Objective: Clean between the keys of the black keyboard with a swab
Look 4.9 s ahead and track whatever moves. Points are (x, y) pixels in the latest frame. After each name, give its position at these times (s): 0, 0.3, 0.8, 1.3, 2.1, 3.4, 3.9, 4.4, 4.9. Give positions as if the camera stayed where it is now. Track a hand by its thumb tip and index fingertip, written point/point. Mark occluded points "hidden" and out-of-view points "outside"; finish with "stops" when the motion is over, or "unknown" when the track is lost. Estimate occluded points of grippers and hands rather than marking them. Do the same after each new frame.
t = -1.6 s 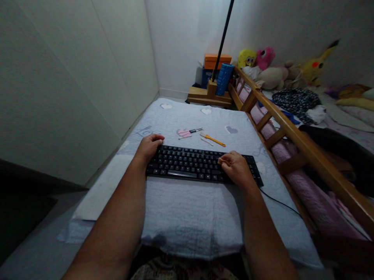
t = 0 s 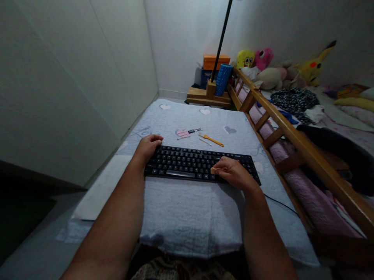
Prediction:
small orange cleaning pad: (213, 170) (214, 175) (213, 167) (210, 174) (217, 157) (215, 173) (222, 176) (227, 155) (225, 162)
right hand: (216, 170)/(212, 174) (213, 174)/(212, 179) (215, 167)/(211, 169) (212, 173)/(209, 178) (219, 157)/(215, 158) (218, 174)/(214, 176) (228, 176)/(223, 180) (228, 156)/(224, 156) (228, 163)/(224, 165)

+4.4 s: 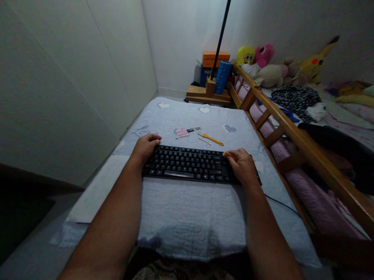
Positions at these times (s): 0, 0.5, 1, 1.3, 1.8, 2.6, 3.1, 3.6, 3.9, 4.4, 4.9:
small orange cleaning pad: (226, 155) (224, 162) (227, 152) (225, 152) (225, 163) (229, 153) (232, 151) (232, 154) (237, 154) (223, 155) (231, 157)
right hand: (227, 155)/(223, 155) (227, 163)/(223, 165) (229, 153)/(225, 152) (226, 152)/(222, 152) (227, 161)/(225, 166) (230, 153)/(226, 153) (233, 150)/(231, 148) (232, 153)/(228, 153) (238, 154)/(234, 154) (226, 155)/(221, 156) (233, 157)/(228, 157)

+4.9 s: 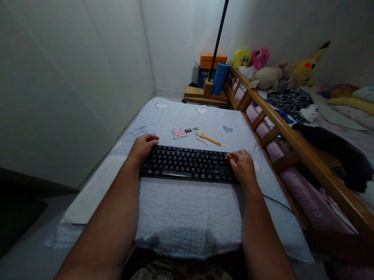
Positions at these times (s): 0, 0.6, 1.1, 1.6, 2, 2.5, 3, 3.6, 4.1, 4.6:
small orange cleaning pad: (228, 156) (220, 156) (231, 156) (227, 156) (220, 157) (223, 157) (224, 160) (228, 156) (228, 163) (230, 156)
right hand: (231, 157)/(226, 157) (224, 157)/(218, 157) (234, 157)/(229, 157) (230, 156)/(225, 156) (223, 159)/(217, 159) (225, 158)/(221, 160) (227, 160)/(222, 161) (230, 156)/(226, 156) (229, 163)/(226, 165) (232, 157)/(228, 156)

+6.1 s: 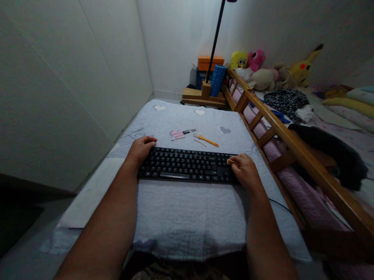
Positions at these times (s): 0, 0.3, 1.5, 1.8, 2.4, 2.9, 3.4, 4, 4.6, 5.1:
small orange cleaning pad: (229, 162) (229, 162) (227, 170) (227, 173) (229, 179) (227, 173) (228, 181) (223, 177) stops
right hand: (233, 163)/(228, 163) (232, 163)/(227, 164) (229, 170)/(225, 172) (229, 173)/(225, 176) (232, 179)/(227, 182) (229, 173)/(225, 175) (230, 181)/(226, 184) (225, 177)/(221, 180) stops

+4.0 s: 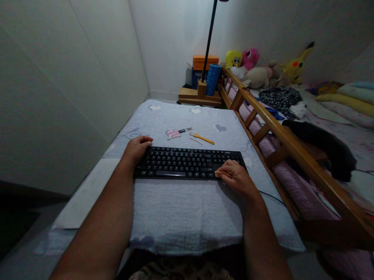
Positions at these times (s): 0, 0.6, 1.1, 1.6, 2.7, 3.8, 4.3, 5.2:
small orange cleaning pad: (217, 173) (217, 173) (218, 171) (220, 170) (221, 170) (228, 166) (228, 170) (226, 172)
right hand: (220, 173)/(216, 176) (220, 173)/(216, 176) (221, 172)/(216, 174) (223, 169)/(218, 172) (224, 170)/(220, 173) (230, 165)/(226, 167) (229, 170)/(226, 173) (228, 172)/(225, 174)

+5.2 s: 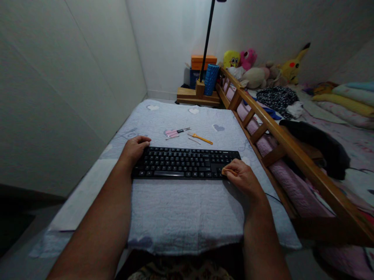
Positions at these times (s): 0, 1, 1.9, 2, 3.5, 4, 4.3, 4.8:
small orange cleaning pad: (224, 171) (230, 173) (225, 174) (227, 174) (229, 155) (227, 157) (228, 161) (226, 156)
right hand: (226, 171)/(223, 174) (232, 173)/(229, 176) (227, 173)/(223, 176) (229, 173)/(226, 177) (231, 156)/(227, 157) (230, 158)/(225, 159) (230, 162)/(227, 164) (229, 158)/(224, 158)

